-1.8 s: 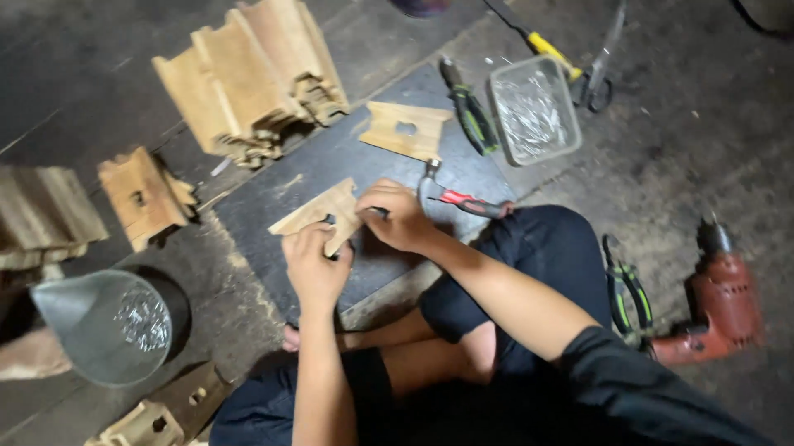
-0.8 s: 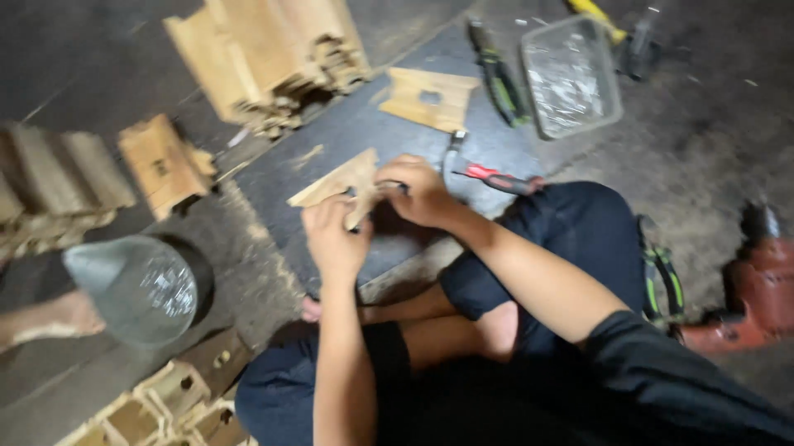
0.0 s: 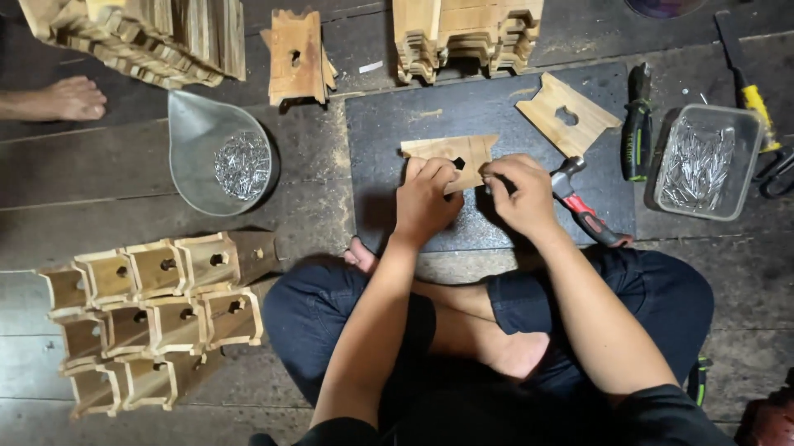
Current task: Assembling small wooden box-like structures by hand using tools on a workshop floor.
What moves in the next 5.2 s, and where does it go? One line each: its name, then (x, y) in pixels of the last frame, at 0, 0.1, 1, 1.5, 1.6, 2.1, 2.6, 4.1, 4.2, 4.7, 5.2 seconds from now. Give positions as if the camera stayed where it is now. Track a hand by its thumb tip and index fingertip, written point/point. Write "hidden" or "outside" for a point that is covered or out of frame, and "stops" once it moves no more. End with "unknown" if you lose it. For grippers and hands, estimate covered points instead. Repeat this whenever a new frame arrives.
claw hammer with red and black handle: (579, 207) (579, 207) (579, 207) (579, 207) (579, 207) (584, 216) (559, 181) (511, 160) (512, 162) (505, 198) (527, 158)
left hand: (457, 192)/(452, 183) (459, 192)/(452, 184) (457, 192)/(445, 184) (459, 195)/(444, 190) (460, 195)/(444, 191) (464, 195)/(448, 191) (464, 195)/(448, 189) (458, 195)/(439, 190) stops
right hand: (489, 175)/(483, 174) (486, 179)/(480, 175) (488, 186)/(483, 171) (488, 189)/(489, 182) (487, 189)/(489, 183) (539, 190)/(543, 173) (570, 197)/(572, 190) (492, 179)/(517, 146) (491, 181)/(516, 146) (496, 221)/(500, 198) (506, 175)/(531, 154)

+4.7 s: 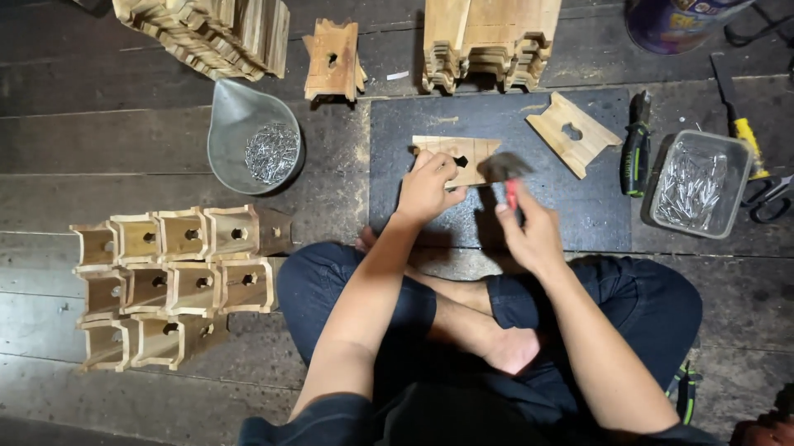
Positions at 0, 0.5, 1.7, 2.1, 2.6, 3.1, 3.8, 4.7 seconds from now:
claw hammer with red and black handle: (511, 193) (532, 164) (514, 167) (513, 169) (526, 176) (517, 209) (508, 197) (520, 192)
right hand: (501, 208)/(506, 189) (513, 175)/(538, 158) (498, 182)/(527, 157) (495, 182)/(526, 157) (521, 188)/(535, 162) (506, 224)/(517, 198) (500, 213)/(507, 190) (504, 214)/(509, 197)

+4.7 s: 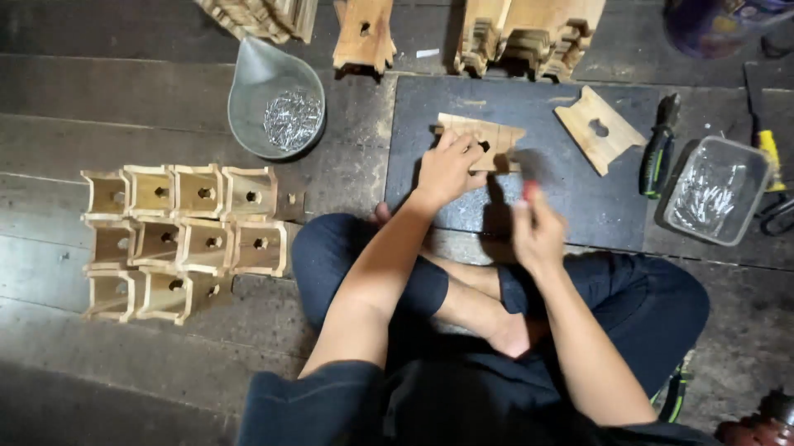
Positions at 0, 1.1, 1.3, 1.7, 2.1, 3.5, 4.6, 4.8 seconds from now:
partly assembled wooden box: (481, 145) (471, 146) (471, 146) (477, 144) (478, 150) (492, 148) (500, 147) (499, 148)
claw hammer with red and black handle: (530, 188) (563, 199) (562, 207) stops
right hand: (521, 204)/(527, 188) (560, 231)/(569, 207) (641, 175)/(656, 165) (681, 191)/(693, 180) (694, 188)/(691, 183) (495, 158)/(479, 152) (482, 174)/(473, 171) (488, 176)/(472, 171)

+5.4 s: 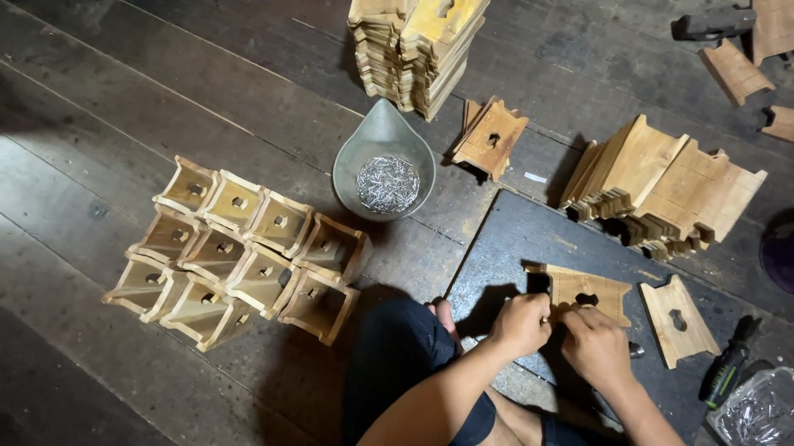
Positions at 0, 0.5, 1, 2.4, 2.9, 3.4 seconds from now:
claw hammer with red and black handle: (630, 352) (629, 387) (634, 362) (602, 345) (585, 351) (619, 362)
right hand: (580, 334)/(563, 321) (630, 356)/(655, 344) (646, 389)/(644, 375) (624, 382)/(637, 361) (598, 380)/(612, 359) (622, 392)/(642, 375)

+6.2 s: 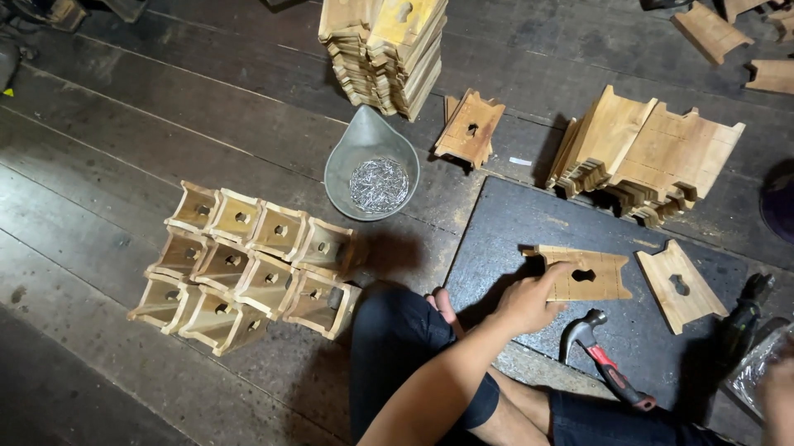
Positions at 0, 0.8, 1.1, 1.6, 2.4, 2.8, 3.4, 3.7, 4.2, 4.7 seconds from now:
claw hammer with red and black handle: (602, 358) (602, 358) (602, 358) (602, 358) (611, 348) (669, 349) (701, 350) (670, 358) (645, 359) (653, 361)
left hand: (564, 308)/(575, 263) (558, 304)/(571, 268) (571, 308)/(582, 268) (567, 304)/(575, 265) (586, 303)/(594, 292) (580, 302)/(585, 297) (576, 303)/(590, 279) (577, 300)/(586, 261) (578, 309)/(597, 273) (577, 307)/(593, 269)
right hand: (769, 360)/(775, 326) (609, 301)/(613, 284) (601, 305)/(607, 284) (591, 298)/(589, 284) (615, 381)/(623, 358) (650, 367)/(655, 333) (675, 367)/(690, 337) (656, 362)/(668, 339) (622, 367)/(636, 344) (632, 372)/(649, 351)

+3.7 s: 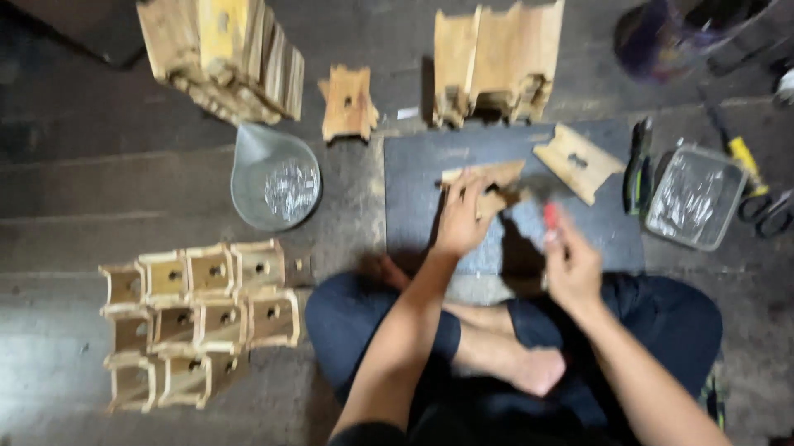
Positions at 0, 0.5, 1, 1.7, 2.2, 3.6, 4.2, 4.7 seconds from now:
partly assembled wooden box: (484, 187) (488, 186) (480, 184) (476, 190) (480, 237) (486, 225) (495, 221) (490, 213)
claw hammer with red and black handle: (551, 216) (538, 226) (538, 225) (564, 239) (599, 245) stops
notched wooden panel with keyhole cutout: (578, 162) (578, 162) (578, 162) (578, 162) (572, 152) (488, 207) (494, 201) (495, 194)
left hand: (488, 203)/(479, 166) (491, 211)/(489, 172) (489, 210)/(484, 170) (469, 211)/(448, 176) (464, 193)/(458, 197) (471, 212)/(466, 181) (485, 241)/(495, 178) (486, 232)/(499, 212)
right hand: (551, 225)/(554, 201) (533, 242)/(537, 217) (538, 243)/(544, 219) (567, 252)/(571, 231) (579, 196)/(598, 161) (543, 211)/(564, 199) (675, 204)/(692, 200) (708, 179)/(710, 173)

